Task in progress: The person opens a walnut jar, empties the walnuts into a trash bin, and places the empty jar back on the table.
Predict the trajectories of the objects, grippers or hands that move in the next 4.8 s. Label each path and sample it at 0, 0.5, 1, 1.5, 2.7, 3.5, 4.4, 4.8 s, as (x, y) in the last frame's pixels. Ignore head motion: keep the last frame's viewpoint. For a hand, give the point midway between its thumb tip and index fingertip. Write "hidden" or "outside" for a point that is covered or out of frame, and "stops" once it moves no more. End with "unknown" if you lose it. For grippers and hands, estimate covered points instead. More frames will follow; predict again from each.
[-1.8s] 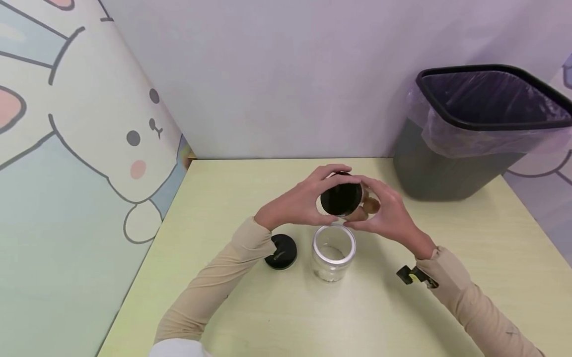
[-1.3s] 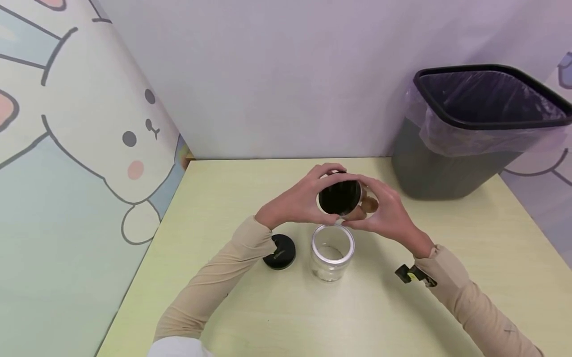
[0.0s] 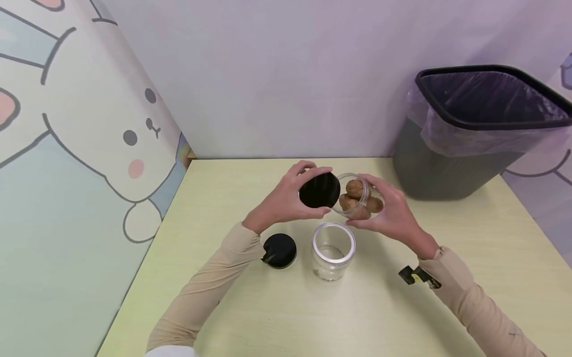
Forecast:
black round jar lid: (319, 190) (311, 192) (307, 194) (302, 197) (295, 206) (292, 209) (292, 213) (292, 214)
clear plastic walnut jar: (357, 197) (358, 196) (358, 198) (358, 198) (362, 200) (365, 201) (372, 201) (379, 204)
bunch of brown walnuts: (359, 201) (360, 200) (361, 201) (361, 200) (364, 202) (367, 203) (376, 203) (381, 207)
left hand: (331, 191) (323, 194) (319, 196) (313, 200) (304, 208) (301, 211) (300, 214) (300, 215)
right hand: (355, 202) (357, 202) (358, 204) (359, 204) (362, 205) (366, 206) (374, 206) (380, 208)

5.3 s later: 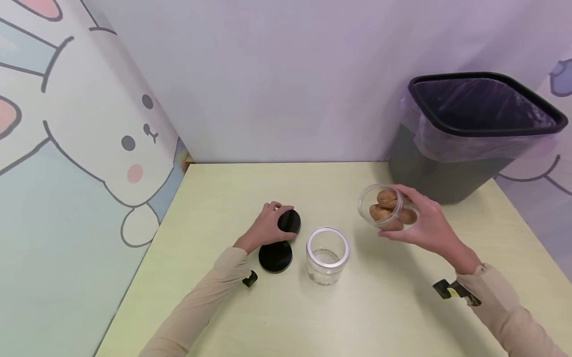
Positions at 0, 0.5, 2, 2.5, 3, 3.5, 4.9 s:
clear plastic walnut jar: (387, 208) (396, 207) (446, 202) (468, 197) (494, 191) (516, 182) hidden
bunch of brown walnuts: (391, 210) (399, 209) (450, 205) (471, 201) (498, 195) (522, 187) hidden
left hand: (295, 223) (295, 224) (305, 181) (320, 165) (348, 146) (382, 132) (461, 136)
right hand: (389, 213) (399, 213) (452, 208) (474, 206) (499, 200) (527, 193) unknown

